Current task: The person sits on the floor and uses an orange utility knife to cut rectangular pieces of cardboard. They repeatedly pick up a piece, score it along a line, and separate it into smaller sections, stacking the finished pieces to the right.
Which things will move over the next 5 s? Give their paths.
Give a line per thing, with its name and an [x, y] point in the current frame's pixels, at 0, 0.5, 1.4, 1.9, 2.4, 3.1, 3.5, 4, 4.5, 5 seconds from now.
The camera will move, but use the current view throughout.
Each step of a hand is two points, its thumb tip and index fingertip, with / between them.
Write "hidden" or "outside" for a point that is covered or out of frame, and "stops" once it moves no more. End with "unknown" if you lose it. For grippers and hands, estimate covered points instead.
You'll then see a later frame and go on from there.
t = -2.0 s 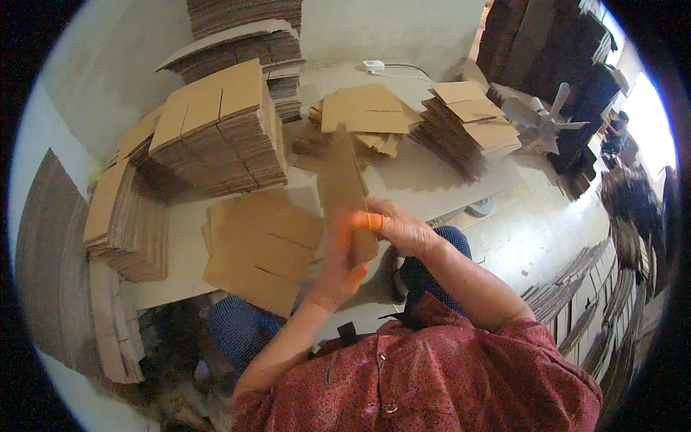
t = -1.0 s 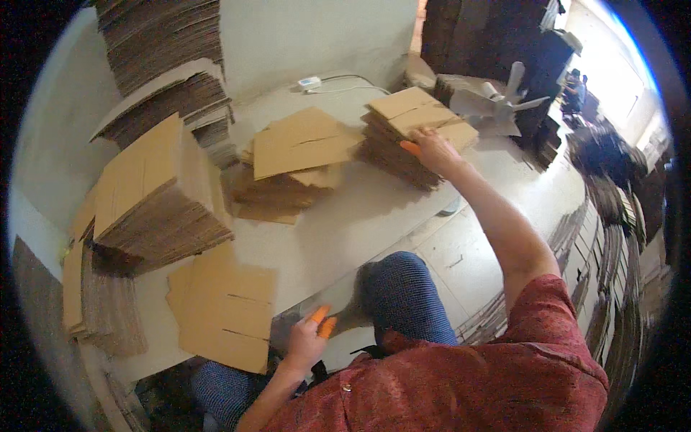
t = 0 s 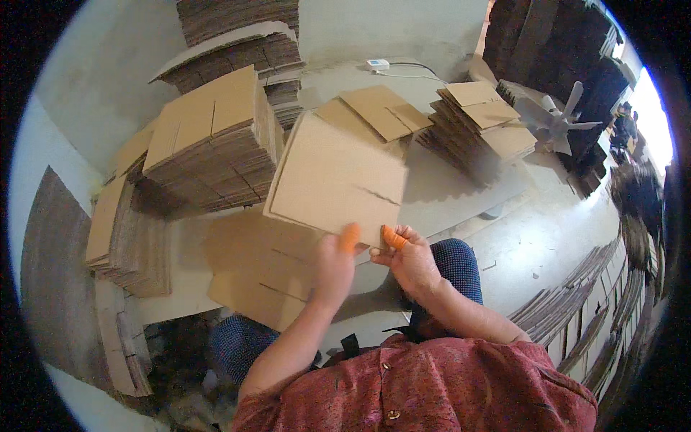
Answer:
single-slot cardboard sheet: [338, 181] [409, 196] [401, 193] [389, 196] [379, 194] [374, 188] [380, 200] [368, 224] [353, 209] [356, 213]
single-slot cardboard sheet: [279, 173] [348, 195] [361, 125] [361, 125] [361, 125] [361, 125] [361, 125] [361, 125] [361, 125] [351, 124]
double-slot cardboard sheet: [265, 270] [265, 270] [264, 262] [258, 275] [326, 287] [338, 279] [333, 271] [339, 254] [328, 222] [337, 221]
left hand: [355, 230]/[356, 239] [339, 219]/[329, 233] [291, 284]/[277, 267] [262, 240]/[253, 243] [350, 230]/[344, 237] [348, 223]/[343, 221] [342, 225]/[340, 226] [341, 222]/[341, 221] [331, 273]/[326, 262] [323, 272]/[319, 265]
right hand: [392, 228]/[386, 227] [441, 195]/[434, 195] [418, 218]/[416, 218] [406, 237]/[403, 231] [401, 238]/[399, 233] [405, 225]/[418, 233] [405, 228]/[416, 235] [391, 246]/[411, 254] [414, 188]/[413, 181] [364, 141]/[382, 117]

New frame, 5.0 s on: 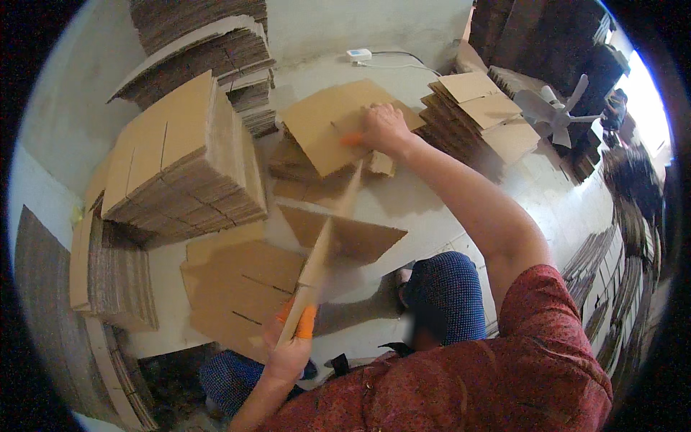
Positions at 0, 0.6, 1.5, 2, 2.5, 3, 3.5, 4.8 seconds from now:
single-slot cardboard sheet: [343, 234] [358, 221] hidden hidden [391, 192] [383, 192] [359, 209] [480, 99]
single-slot cardboard sheet: [333, 127] [417, 83] [400, 170] [359, 216] [346, 227] [349, 251] [358, 260] [507, 139]
double-slot cardboard sheet: [321, 251] [325, 242] [329, 259] [329, 259] [340, 253] [346, 230] [358, 231] [494, 114]
left hand: [310, 309]/[305, 299] [314, 300]/[309, 288] [321, 292]/[316, 279] [324, 286]/[317, 273] [331, 287]/[328, 271] [340, 289]/[335, 274] [398, 350]/[373, 275] [389, 321]/[387, 305]
right hand: [348, 146]/[368, 116] [457, 138]/[456, 114] [405, 264]/[402, 259] [382, 273]/[378, 268] [374, 278]/[369, 270] [386, 273]/[381, 265] [385, 280]/[368, 259] [421, 138]/[407, 112]

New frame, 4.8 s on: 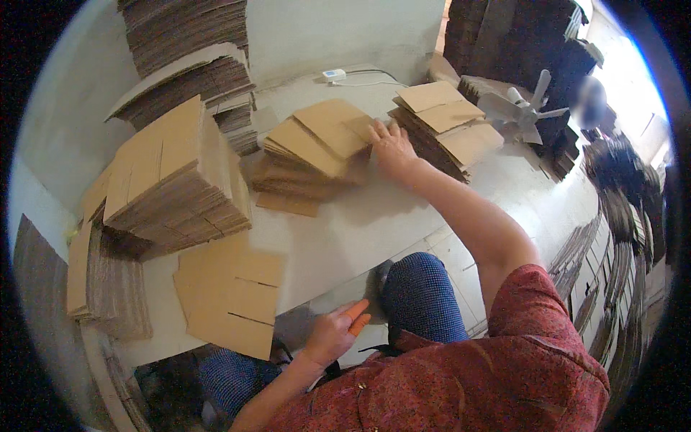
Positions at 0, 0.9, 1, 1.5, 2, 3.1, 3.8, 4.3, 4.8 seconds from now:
single-slot cardboard sheet: [337, 126] [334, 121] [333, 125] [325, 126] [317, 142] [384, 173] [346, 214] [300, 274] [293, 246]
double-slot cardboard sheet: [233, 299] [233, 299] [233, 299] [233, 299] [233, 299] [233, 299] [246, 302] [289, 308] [271, 260]
left hand: [368, 318]/[365, 304] [368, 324]/[364, 309] [366, 324]/[364, 309] [360, 325]/[357, 311] [282, 253]/[290, 245] [274, 207]/[248, 196] [232, 287]/[229, 296] [271, 281]/[277, 284] [296, 325]/[275, 303]
right hand: [386, 149]/[373, 126] [360, 131]/[376, 132] [360, 128]/[375, 130] [360, 117]/[371, 123] [369, 153]/[365, 167] [419, 175]/[417, 167] [376, 248]/[371, 237] [336, 277]/[330, 270] [326, 259]/[332, 244]

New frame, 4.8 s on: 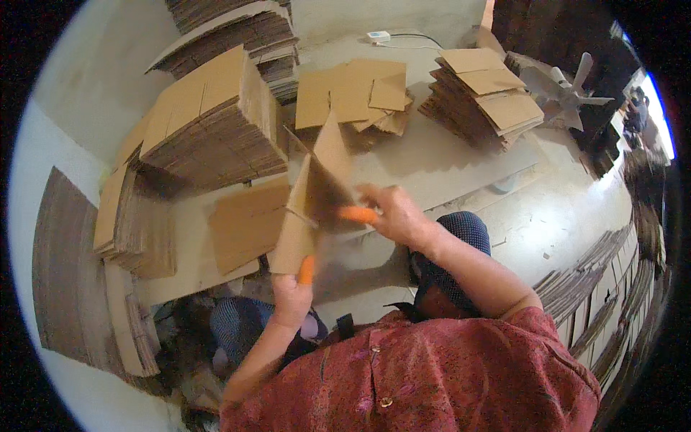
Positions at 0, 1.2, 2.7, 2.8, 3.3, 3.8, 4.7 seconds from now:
single-slot cardboard sheet: [327, 181] [336, 184] [336, 177] [339, 178] [337, 204] [340, 186] [346, 146]
single-slot cardboard sheet: [333, 97] [393, 40] [384, 49] [387, 37] [331, 110] [323, 167] [338, 202]
double-slot cardboard sheet: [304, 200] [303, 192] [307, 185] [309, 185] [306, 199] [310, 219] [338, 179]
left hand: [319, 266]/[303, 241] [303, 241]/[296, 239] [306, 230]/[299, 233] [307, 231]/[300, 233] [308, 233]/[304, 236] [311, 234]/[308, 237] [359, 246]/[332, 203]
right hand: [358, 200]/[366, 188] [441, 63]/[435, 58] [393, 31]/[397, 42] [400, 23]/[400, 29] [396, 146]/[390, 131] [362, 186]/[357, 175] [395, 161]/[406, 132]

